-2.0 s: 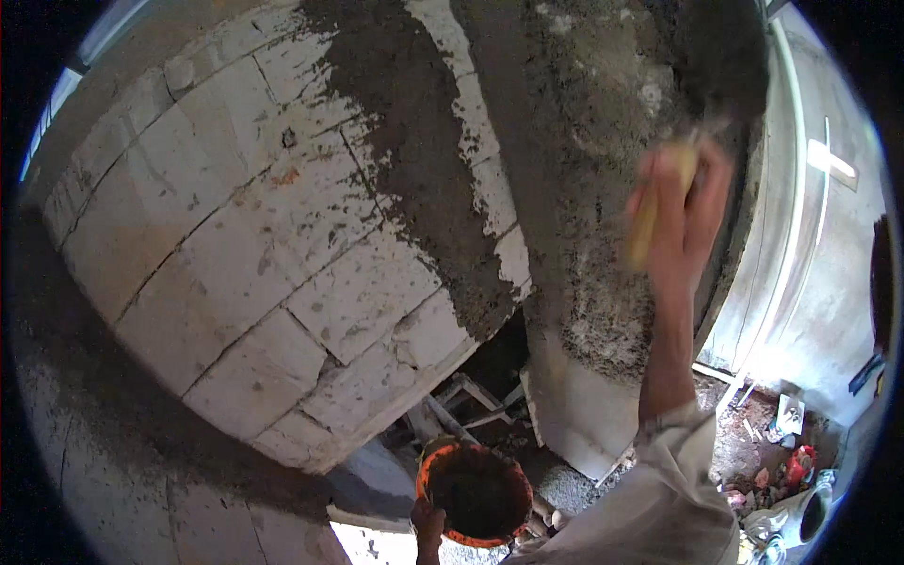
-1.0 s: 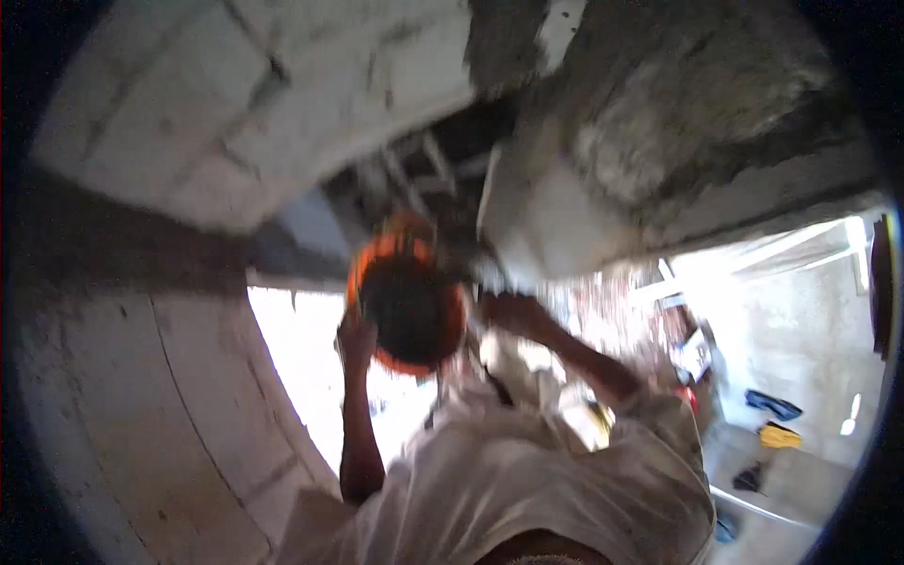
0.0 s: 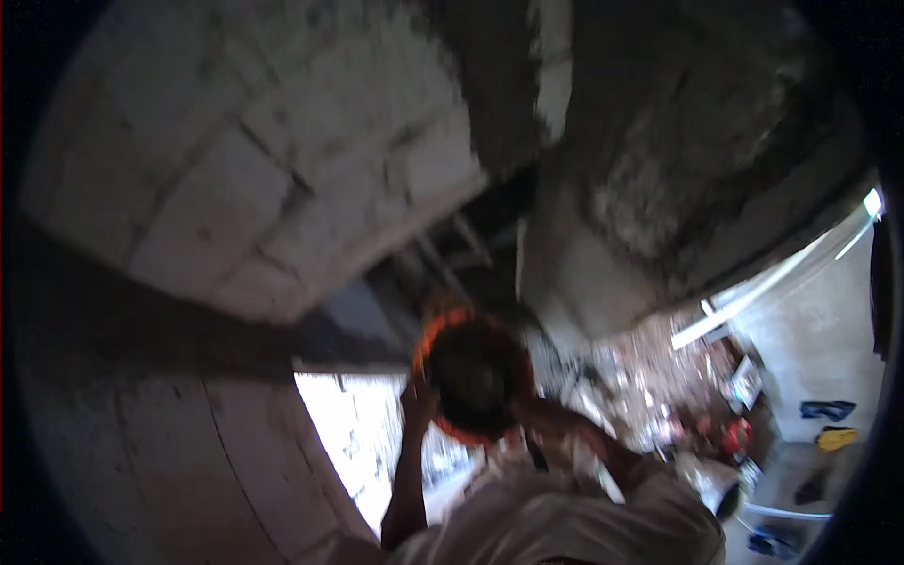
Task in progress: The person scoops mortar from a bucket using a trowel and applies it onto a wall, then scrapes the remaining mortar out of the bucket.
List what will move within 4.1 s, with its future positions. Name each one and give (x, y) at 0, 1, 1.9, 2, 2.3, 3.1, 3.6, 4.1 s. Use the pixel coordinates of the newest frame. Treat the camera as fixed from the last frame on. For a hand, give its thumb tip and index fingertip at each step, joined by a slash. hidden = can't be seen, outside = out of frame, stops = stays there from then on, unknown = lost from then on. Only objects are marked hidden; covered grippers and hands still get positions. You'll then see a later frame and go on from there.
orange mortar bucket: (473, 376) (432, 397) (459, 376) (461, 376) (457, 359) (434, 352) (439, 384) (478, 381)
wooden-handled trowel: (483, 387) (68, 290) (473, 398) (475, 398) (466, 382) hidden (388, 317) (488, 395)
left hand: (434, 385)/(423, 372) (395, 409)/(388, 403) (432, 381)/(425, 367) (430, 379)/(422, 364) (423, 377)/(413, 361) (407, 383)/(399, 376) (408, 395)/(400, 385) (442, 391)/(432, 367)
right hand: (512, 399)/(508, 410) (162, 292)/(141, 248) (482, 403)/(486, 394) (482, 404)/(485, 395) (497, 389)/(486, 397) unknown

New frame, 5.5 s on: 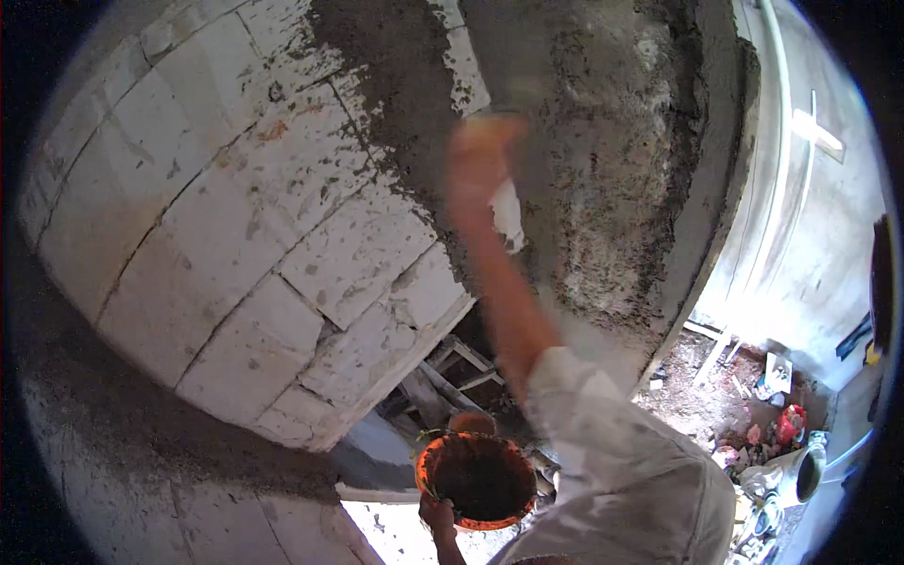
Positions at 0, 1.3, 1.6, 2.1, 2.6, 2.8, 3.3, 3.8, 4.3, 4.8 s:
orange mortar bucket: (477, 480) (506, 479) (494, 460) (475, 475) (487, 502) (489, 475) (508, 472) (493, 473) (477, 477) (484, 519)
wooden-handled trowel: (511, 106) (500, 512) (515, 460) (608, 344) (420, 359) (519, 452) (502, 505) (498, 462) (669, 203) (268, 386)
left hand: (448, 500)/(437, 491) (469, 493)/(460, 476) (457, 483)/(448, 471) (445, 495)/(434, 485) (455, 506)/(445, 499) (462, 499)/(453, 489) (475, 479)/(466, 470) (461, 493)/(451, 486) (446, 499)/(436, 491) (443, 523)/(425, 513)
right hand: (456, 135)/(489, 131) (533, 514)/(532, 509) (547, 467)/(537, 482) (554, 362)/(562, 360) (439, 418)/(434, 392) (532, 475)/(528, 465) (522, 503)/(521, 495) (531, 466)/(520, 480) (584, 226)/(600, 224) (354, 472)/(330, 439)

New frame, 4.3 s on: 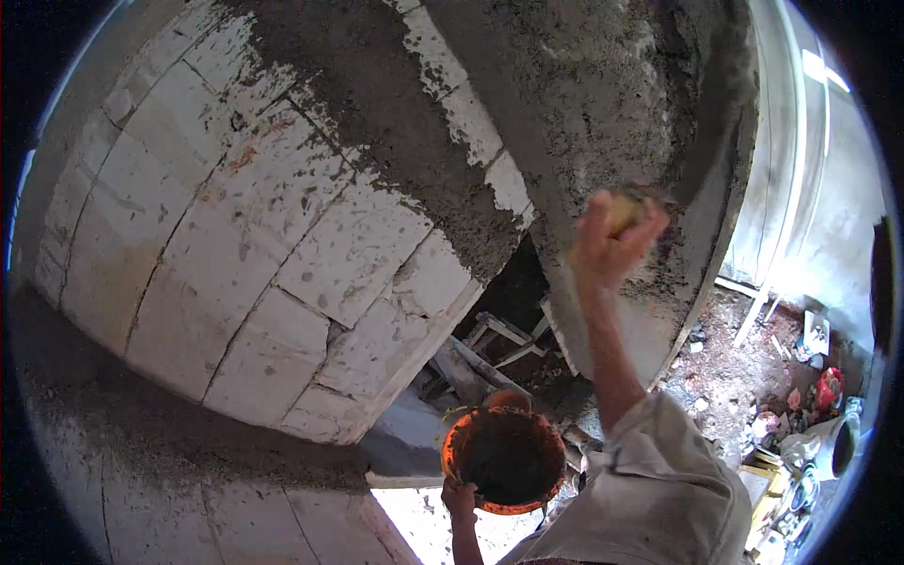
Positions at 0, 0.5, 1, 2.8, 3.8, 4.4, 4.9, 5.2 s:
orange mortar bucket: (504, 459) (512, 501) (490, 452) (519, 438) (501, 453) (513, 453) (526, 463) (510, 455)
wooden-handled trowel: (692, 162) (271, 388) (522, 438) (530, 447) (144, 318) (528, 452) (529, 491) (519, 482)
left hand: (473, 482)/(463, 474) (471, 505)/(454, 495) (462, 478)/(454, 470) (481, 460)/(472, 458) (478, 480)/(464, 473) (484, 461)/(469, 450) (496, 468)/(485, 456) (477, 477)/(469, 468)
right hand: (594, 195)/(615, 190) (355, 468)/(333, 435) (536, 438)/(530, 419) (565, 449)/(561, 464) (233, 332)/(224, 316) (556, 449)/(549, 441) (548, 477)/(546, 471) (546, 475)/(543, 480)

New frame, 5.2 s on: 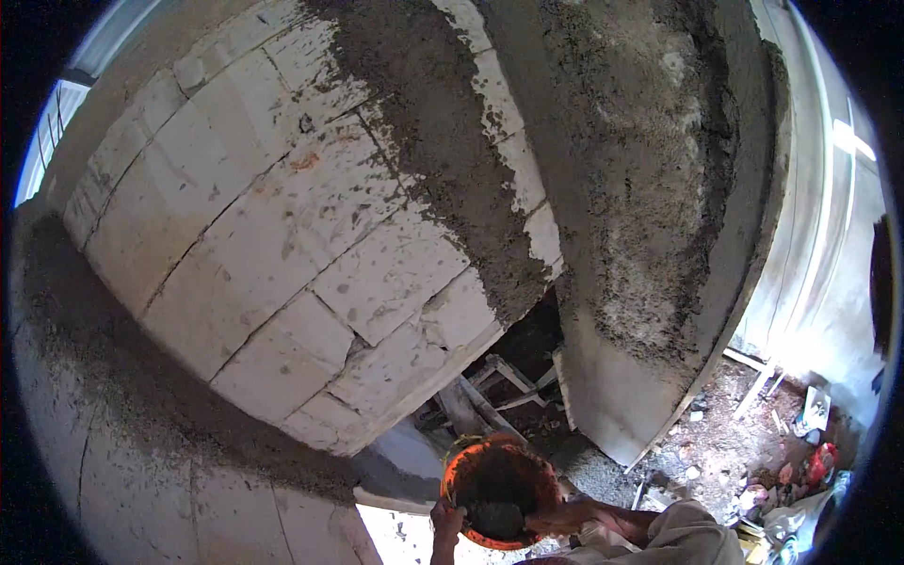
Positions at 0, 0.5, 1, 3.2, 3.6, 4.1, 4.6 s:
orange mortar bucket: (499, 493) (490, 482) (476, 524) (496, 498) (490, 502) (511, 486) (501, 492)
wooden-handled trowel: (503, 520) (676, 194) (169, 365) (329, 144) (471, 468) (520, 519) (502, 503)
left hand: (463, 509)/(456, 500) (455, 496)/(446, 489) (439, 533)/(429, 524) (451, 515)/(443, 506) (459, 514)/(450, 504) (478, 487)/(469, 471) (462, 508)/(454, 499)
right hand: (531, 517)/(527, 522) (620, 254)/(636, 244) (236, 389)/(235, 363) (302, 203)/(304, 184) (509, 472)/(497, 457) (530, 515)/(529, 507) (537, 500)/(527, 512)

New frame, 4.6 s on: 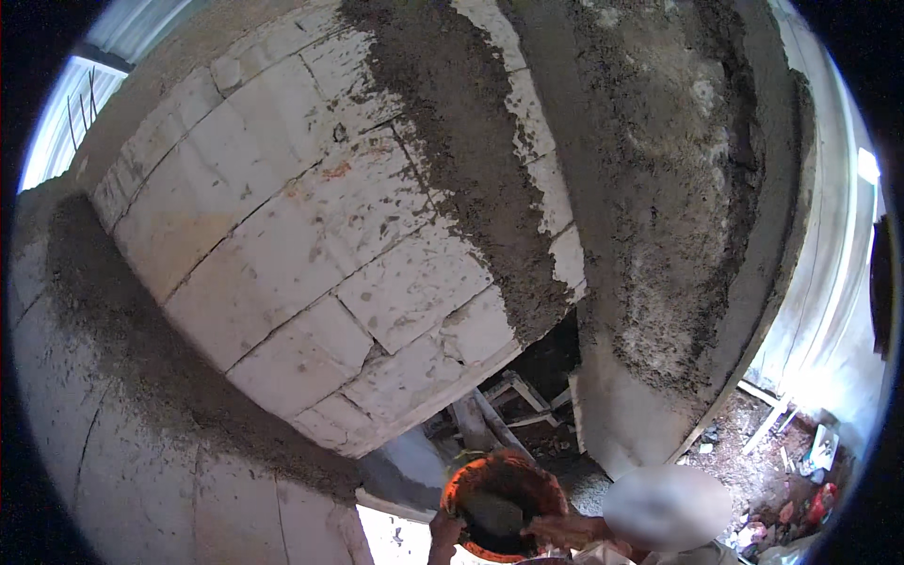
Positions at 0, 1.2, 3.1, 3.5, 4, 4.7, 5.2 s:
orange mortar bucket: (503, 507) (482, 540) (508, 543) (511, 533) (510, 536) (518, 532) (518, 533)
wooden-handled trowel: (501, 517) (496, 518) (480, 531) (480, 531) (487, 534) hidden hidden
left hand: (463, 519)/(456, 509) outside/(448, 559) (487, 549)/(481, 548) (490, 538)/(483, 534) (490, 536)/(485, 532) (503, 528)/(494, 524) (503, 530)/(494, 525)
right hand: (537, 519)/(526, 529) (522, 528)/(515, 519) (508, 488)/(509, 495) (512, 511)/(503, 512) (526, 510)/(521, 507) (535, 503)/(529, 501) (571, 522)/(567, 523)

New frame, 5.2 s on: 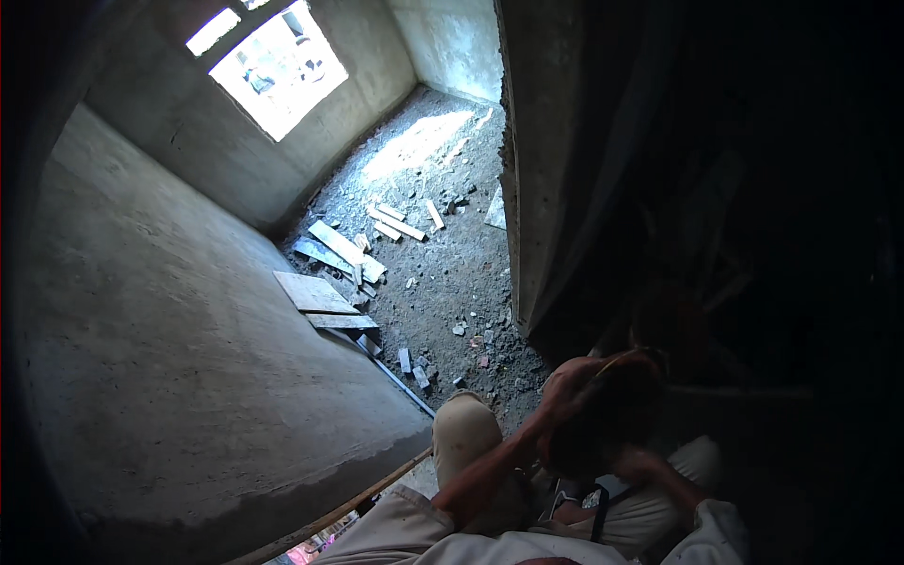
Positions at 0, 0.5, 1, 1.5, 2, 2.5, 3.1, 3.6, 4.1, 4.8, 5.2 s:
left hand: (598, 382)/(601, 358) (583, 377)/(578, 355) (597, 381)/(597, 358) (595, 377)/(593, 355) (597, 384)/(597, 362) (613, 393)/(614, 368) (597, 382)/(596, 361) (593, 379)/(590, 358) (597, 385)/(598, 362) (607, 391)/(609, 366) (592, 379)/(590, 359)
right hand: (614, 469)/(607, 462) (590, 431)/(578, 430) (639, 426)/(640, 424) (617, 455)/(616, 447) (595, 462)/(596, 453) (646, 430)/(645, 414) (596, 440)/(589, 439) (604, 460)/(604, 451) (613, 442)/(615, 431) (607, 464)/(605, 448) (640, 441)/(638, 419)

